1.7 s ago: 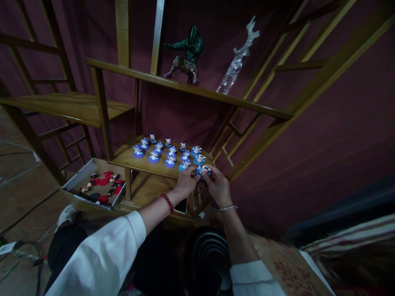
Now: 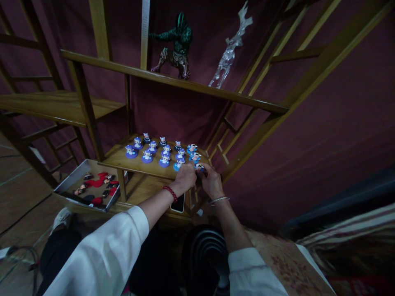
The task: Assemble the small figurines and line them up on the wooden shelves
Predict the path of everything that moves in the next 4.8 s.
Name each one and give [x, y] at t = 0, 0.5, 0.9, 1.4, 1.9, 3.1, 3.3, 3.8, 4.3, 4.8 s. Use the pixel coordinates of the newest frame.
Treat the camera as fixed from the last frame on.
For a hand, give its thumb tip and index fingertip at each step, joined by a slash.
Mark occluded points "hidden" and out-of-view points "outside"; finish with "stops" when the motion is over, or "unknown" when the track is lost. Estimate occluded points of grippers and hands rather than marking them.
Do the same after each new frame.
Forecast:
left hand: [195, 170]/[197, 169] [195, 171]/[198, 168] [195, 171]/[198, 169] [195, 172]/[196, 168] [197, 180]/[199, 175] stops

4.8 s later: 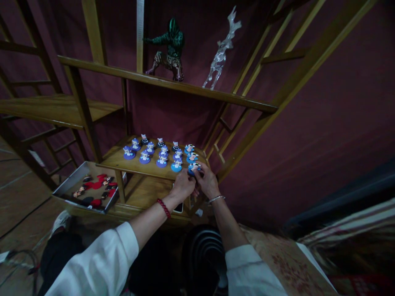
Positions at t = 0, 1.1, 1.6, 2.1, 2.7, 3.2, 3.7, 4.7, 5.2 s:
left hand: [194, 180]/[196, 173] [190, 181]/[190, 171] [178, 181]/[184, 174] [177, 182]/[182, 173] [173, 184]/[176, 174] [171, 186]/[173, 174] [165, 189]/[170, 176] [135, 187]/[142, 190] [119, 190]/[129, 189]
right hand: [195, 169]/[194, 161] [198, 175]/[203, 163] [184, 177]/[179, 170] [181, 177]/[177, 171] [179, 177]/[175, 172] [178, 177]/[174, 172] [169, 179]/[166, 174] [138, 179]/[135, 174] [122, 174]/[121, 168]

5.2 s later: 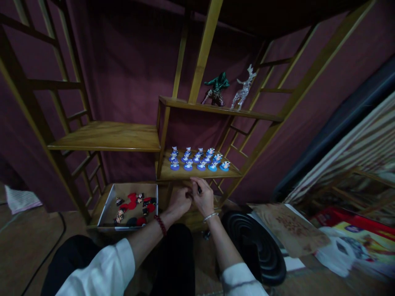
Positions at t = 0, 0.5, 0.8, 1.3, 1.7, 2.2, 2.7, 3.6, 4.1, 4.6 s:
left hand: [189, 198]/[195, 195] [183, 200]/[187, 196] [182, 189]/[186, 189] [184, 185]/[186, 186] [191, 181]/[194, 181] stops
right hand: [196, 183]/[190, 179] [190, 154]/[186, 150] [185, 150]/[182, 145] [177, 150]/[172, 144] [176, 152]/[171, 148] [177, 152]/[174, 150] [178, 152]/[176, 150] [179, 152]/[176, 150] [179, 152]/[176, 150] [177, 147]/[173, 144]

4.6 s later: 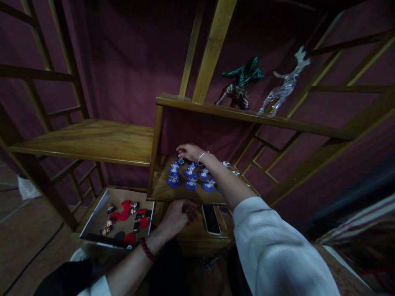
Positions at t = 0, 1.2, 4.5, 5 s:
left hand: [193, 208]/[198, 208] [190, 213]/[194, 215] [108, 232]/[115, 231] [103, 231]/[111, 230]
right hand: [179, 156]/[175, 152] [174, 169]/[170, 164] unknown

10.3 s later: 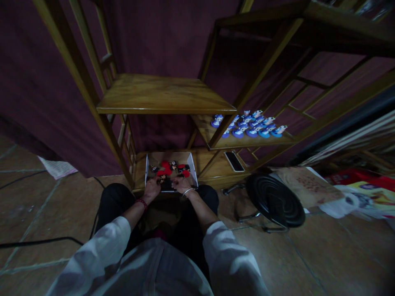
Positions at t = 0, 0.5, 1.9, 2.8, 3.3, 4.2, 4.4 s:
dark-haired figurine in black and red: hidden hidden hidden hidden [178, 185] [176, 178] [176, 177]
left hand: [158, 183]/[161, 179] [158, 183]/[161, 179] [161, 183]/[165, 180] [166, 185]/[169, 181] [164, 186]/[168, 183] [171, 180]/[171, 175] [172, 178]/[173, 172]
right hand: [173, 185]/[169, 181] [173, 183]/[170, 181] [170, 184]/[168, 180] [182, 175]/[179, 173] [179, 180]/[176, 179] [175, 177]/[177, 176] [177, 175]/[178, 174]

